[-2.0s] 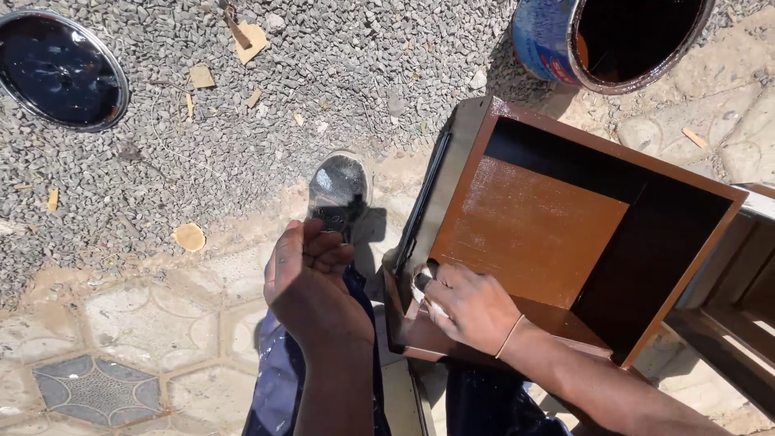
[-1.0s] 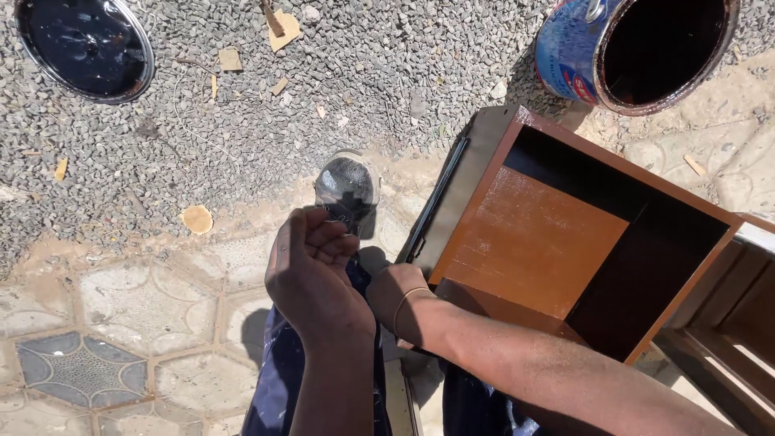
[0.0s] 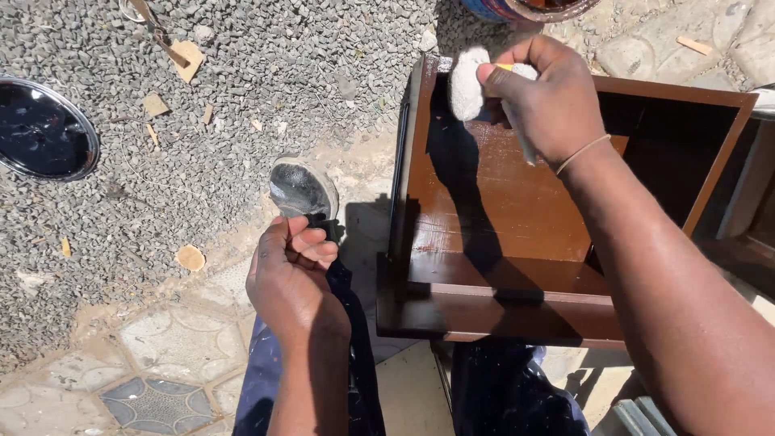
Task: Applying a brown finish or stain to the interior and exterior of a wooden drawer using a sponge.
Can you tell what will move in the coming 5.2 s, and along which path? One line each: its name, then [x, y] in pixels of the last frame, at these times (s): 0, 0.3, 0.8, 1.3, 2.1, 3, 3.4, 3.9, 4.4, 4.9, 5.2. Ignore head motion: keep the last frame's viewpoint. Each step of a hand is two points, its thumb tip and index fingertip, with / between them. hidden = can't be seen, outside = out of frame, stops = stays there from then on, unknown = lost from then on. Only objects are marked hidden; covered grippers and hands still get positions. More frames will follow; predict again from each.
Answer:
white sponge pad with yellow tie: [472, 84] [463, 249] [393, 279] [428, 115] [592, 108] outside outside outside outside outside [530, 92]
left hand: [279, 227]/[299, 220] [313, 217]/[331, 211] [363, 203]/[373, 197] [366, 175]/[379, 172] [492, 152]/[492, 147] [538, 79]/[481, 60] [493, 92]/[474, 91] [481, 96]/[476, 99] [470, 100]/[472, 104] [431, 131]/[446, 130] [400, 145]/[416, 143]
right hand: [481, 80]/[491, 78] [473, 248]/[462, 239] [407, 268]/[399, 272] [454, 109]/[440, 111] [622, 89]/[592, 101] outside outside outside outside outside [541, 45]/[511, 55]

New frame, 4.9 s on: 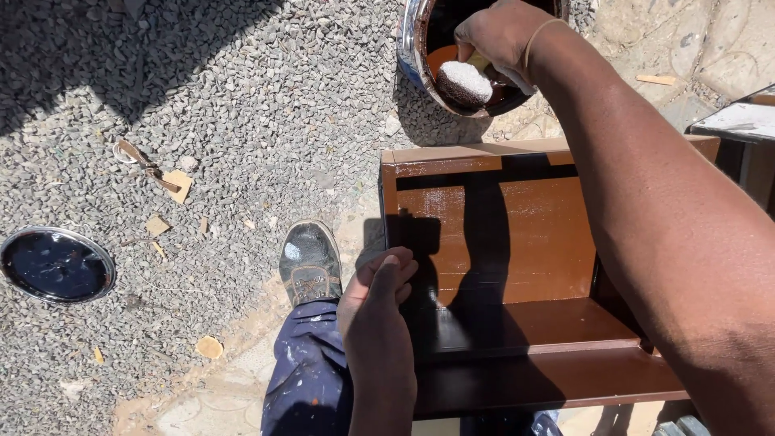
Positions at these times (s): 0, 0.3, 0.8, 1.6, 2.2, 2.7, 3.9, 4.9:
white sponge pad with yellow tie: [465, 85] [485, 190] [457, 308] [413, 324] [407, 331] hidden [556, 323] [424, 347]
left hand: [390, 264]/[406, 254] [365, 276]/[381, 266] [427, 336]/[440, 368] [448, 388]/[460, 418] [451, 394]/[465, 424] [451, 391]/[464, 424] [449, 394]/[469, 426] [446, 402]/[470, 432]
right hand: [467, 50]/[473, 56] [486, 151]/[462, 157] [456, 293]/[449, 294] [424, 311]/[403, 321] [427, 341]/[400, 327] [536, 301]/[534, 303] [549, 317]/[547, 320] [431, 353]/[420, 327]

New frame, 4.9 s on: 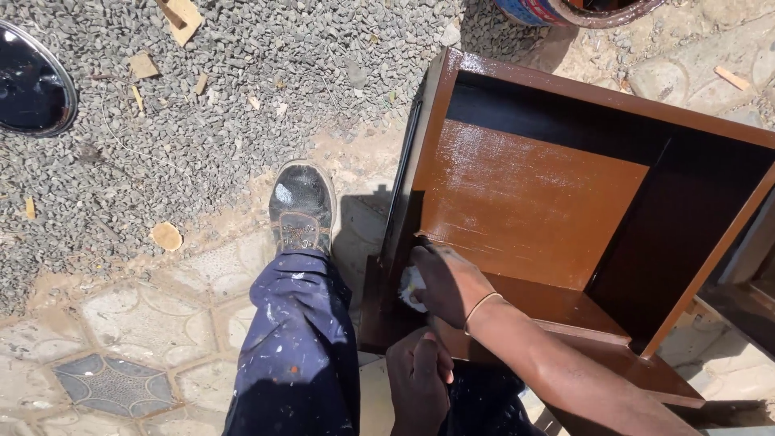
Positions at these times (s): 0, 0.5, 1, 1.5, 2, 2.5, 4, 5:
white sponge pad with yellow tie: [412, 287] [564, 328] [425, 283] [594, 295] [567, 300] [466, 250] outside outside
left hand: [431, 340]/[449, 377] [428, 334]/[448, 375] [421, 324]/[449, 367] [427, 327]/[454, 371] [426, 324]/[451, 367] [427, 277]/[456, 323] [546, 178]/[502, 118] [521, 192]/[504, 159]
right hand: [417, 295]/[413, 265] [585, 327]/[571, 309] [448, 300]/[438, 286] [602, 300]/[591, 288] [571, 290]/[566, 297] [486, 237]/[479, 246] outside outside

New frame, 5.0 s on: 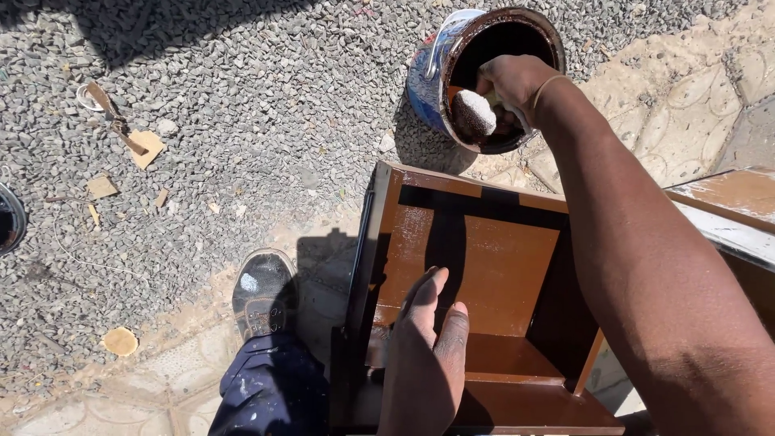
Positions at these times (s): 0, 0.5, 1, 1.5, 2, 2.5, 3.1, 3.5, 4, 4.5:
white sponge pad with yellow tie: [473, 114] [485, 114] [529, 332] [536, 353] [541, 361] [504, 334] [417, 322] [477, 333] [561, 349] [466, 343]
left hand: [456, 305]/[442, 269] [433, 317]/[432, 293] [479, 395]/[453, 422] outside outside outside [479, 432]/outside outside outside [482, 435]/outside
right hand: [487, 86]/[495, 91] [493, 96]/[496, 112] [527, 317]/[528, 328] [538, 343]/[536, 348] [555, 352]/[553, 356] [508, 327]/[507, 334] [432, 328]/[434, 328] [521, 327]/[522, 330] [552, 335]/[546, 339] [465, 331]/[466, 332]

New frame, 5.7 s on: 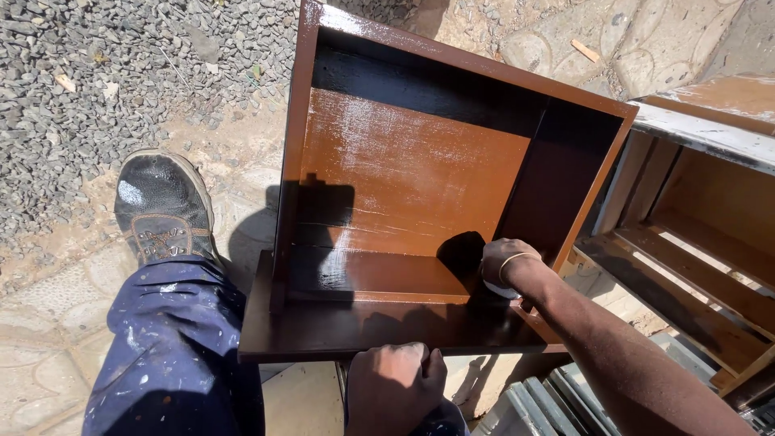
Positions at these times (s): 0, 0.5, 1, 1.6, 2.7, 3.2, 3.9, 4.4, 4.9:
white sponge pad with yellow tie: [500, 287] [403, 283] [497, 299] [340, 280] [328, 275] [304, 277] [299, 275] [487, 298] [354, 273]
left hand: [432, 355]/[412, 381] [432, 362]/[413, 384] [419, 365]/[406, 386] [410, 372]/[395, 383] [437, 366]/[419, 379] [433, 364]/[419, 384] [410, 347]/[394, 373] [409, 361]/[396, 383] [413, 353]/[399, 377]
right hand: [499, 272]/[497, 278] [421, 266]/[413, 278] [510, 299]/[514, 303] [363, 275]/[366, 283] [336, 283]/[324, 279] [295, 300]/[307, 267] [309, 292]/[316, 267] [475, 279]/[482, 278] [351, 255]/[352, 256]

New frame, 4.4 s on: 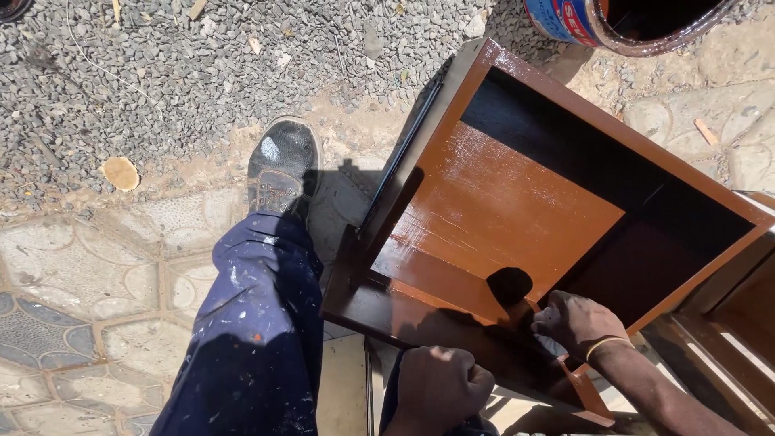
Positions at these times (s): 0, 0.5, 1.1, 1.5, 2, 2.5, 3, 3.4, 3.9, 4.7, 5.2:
white sponge pad with yellow tie: [550, 340] [430, 276] [498, 328] [523, 286] [719, 54] outside outside outside outside outside outside
left hand: [470, 372]/[454, 389] [475, 367]/[457, 384] [475, 367]/[454, 381] [490, 365]/[469, 373] [539, 280]/[536, 200] [545, 217]/[500, 171] [529, 198]/[489, 167] [533, 204]/[500, 181] [521, 208]/[490, 189] [555, 204]/[523, 163] [536, 202]/[508, 174]
right hand: [543, 319]/[548, 320] [433, 259]/[432, 260] [494, 312]/[498, 311] [530, 303]/[547, 288] [758, 58]/[759, 37] outside outside outside outside outside outside

